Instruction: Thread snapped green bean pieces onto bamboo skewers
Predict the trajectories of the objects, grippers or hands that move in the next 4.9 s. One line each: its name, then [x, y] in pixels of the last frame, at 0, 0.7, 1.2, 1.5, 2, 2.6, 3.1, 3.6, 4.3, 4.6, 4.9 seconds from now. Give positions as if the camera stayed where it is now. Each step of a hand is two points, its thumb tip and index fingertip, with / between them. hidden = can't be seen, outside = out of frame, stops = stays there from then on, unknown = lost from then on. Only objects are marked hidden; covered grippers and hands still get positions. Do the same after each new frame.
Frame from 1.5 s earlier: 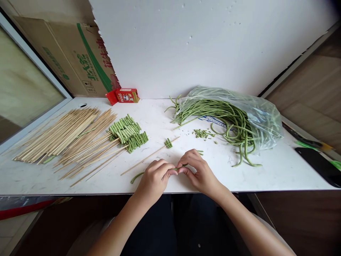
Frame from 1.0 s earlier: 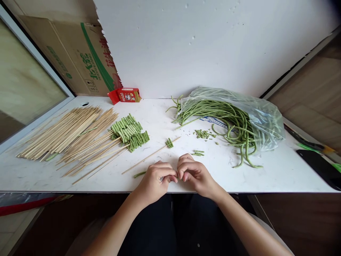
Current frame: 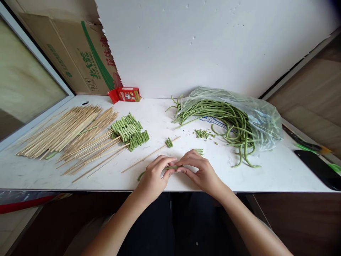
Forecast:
long green bean: [170, 168] [180, 160] [183, 151] [181, 151] [179, 155] [178, 153] [179, 153] [182, 154] [184, 164] [183, 159] [181, 154]
left hand: [173, 167]/[177, 159] [177, 159]/[182, 163] [181, 150]/[186, 154] [184, 150]/[185, 153] [176, 153]/[180, 158] [181, 151]/[184, 152] [180, 154]/[186, 144] [181, 154]/[184, 156] [180, 162]/[186, 170] [183, 157]/[188, 160] [180, 155]/[187, 148]
right hand: [179, 169]/[175, 164] [185, 159]/[183, 162] [187, 148]/[187, 153] [188, 148]/[185, 151] [187, 154]/[182, 157] [194, 143]/[194, 143] [185, 158]/[182, 151] [186, 154]/[185, 155] [187, 162]/[190, 169] [194, 150]/[192, 150] [198, 144]/[196, 144]

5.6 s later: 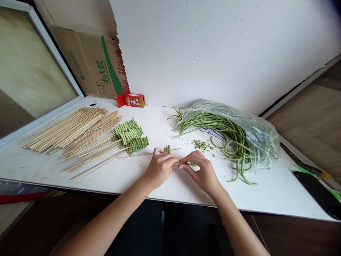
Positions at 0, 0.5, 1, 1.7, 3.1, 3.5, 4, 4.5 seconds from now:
long green bean: [180, 163] [179, 167] [178, 169] [178, 161] [174, 161] [176, 162] [175, 158] [174, 156]
left hand: [176, 159]/[179, 163] [177, 162]/[178, 170] [177, 167]/[179, 174] [179, 161]/[179, 163] [180, 163]/[183, 157] [179, 163]/[183, 157] [179, 158]/[179, 157] [178, 157]/[179, 155]
right hand: [181, 165]/[181, 162] [185, 163]/[181, 168] [181, 166]/[181, 171] [184, 161]/[181, 160] [194, 155]/[193, 153] [182, 166]/[180, 162] [181, 163]/[180, 162] [183, 161]/[182, 158]

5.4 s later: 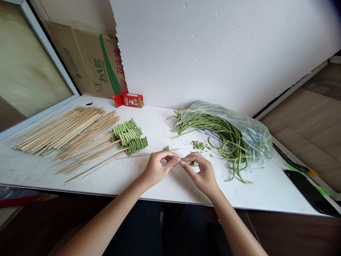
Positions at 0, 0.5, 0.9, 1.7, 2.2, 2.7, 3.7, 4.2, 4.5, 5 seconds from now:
long green bean: [177, 159] [178, 161] [181, 163] [178, 169] [178, 172] [182, 166] [179, 174] [173, 166] [176, 168] [171, 160]
left hand: [181, 160]/[181, 158] [181, 163]/[182, 161] [182, 165]/[183, 164] [180, 170]/[177, 177] [183, 169]/[178, 177] [183, 166]/[182, 170] [185, 173]/[179, 180] [183, 169]/[183, 172] [178, 170]/[180, 176] [178, 161]/[181, 158]
right hand: [182, 163]/[181, 162] [181, 165]/[180, 159] [184, 162]/[184, 164] [186, 168]/[180, 173] [185, 167]/[179, 170] [186, 163]/[185, 167] [187, 169]/[182, 172] [187, 166]/[183, 170] [185, 169]/[181, 175] [201, 152]/[199, 151]

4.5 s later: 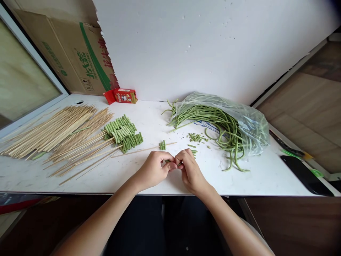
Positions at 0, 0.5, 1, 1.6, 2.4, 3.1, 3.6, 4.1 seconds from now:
long green bean: [172, 162] [167, 154] [172, 157] [178, 154] [180, 151] stops
left hand: [175, 164]/[177, 170] [174, 154]/[177, 151] [175, 158]/[178, 146] [95, 135]/[92, 131] [102, 143]/[95, 142] [102, 144]/[93, 147] unknown
right hand: [181, 162]/[177, 169] [198, 143]/[195, 143] [179, 160]/[175, 154] [180, 155]/[178, 155] [184, 153]/[181, 153] stops

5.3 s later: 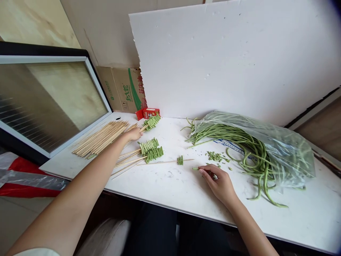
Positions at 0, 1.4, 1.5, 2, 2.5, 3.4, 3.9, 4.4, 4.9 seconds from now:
bunch of green bean skewers: [144, 127] [147, 129] [147, 130] [147, 131] [147, 131] [150, 129] [154, 127] [148, 131] [148, 131]
left hand: [146, 133]/[144, 131] [147, 136]/[144, 134] [146, 136]/[144, 134] [148, 136]/[145, 134] [146, 136]/[145, 135] [150, 136]/[150, 135] [156, 137]/[157, 136] [140, 134]/[137, 136] [129, 158]/[130, 154]

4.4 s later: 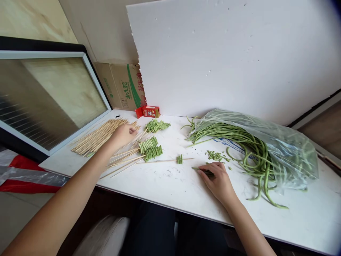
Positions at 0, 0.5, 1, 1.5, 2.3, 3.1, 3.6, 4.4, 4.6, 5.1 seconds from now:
bunch of green bean skewers: [140, 147] [141, 148] [140, 148] [140, 144] [141, 136] [162, 126] [175, 128] [176, 129] [176, 130] [176, 132]
left hand: [138, 132]/[136, 135] [128, 157]/[128, 153] [128, 159]/[122, 161] [124, 153]/[118, 159] [128, 147]/[116, 152] [160, 134]/[156, 140] [183, 139]/[179, 137] [178, 139]/[174, 136] [178, 136]/[174, 133] [163, 138]/[159, 135]

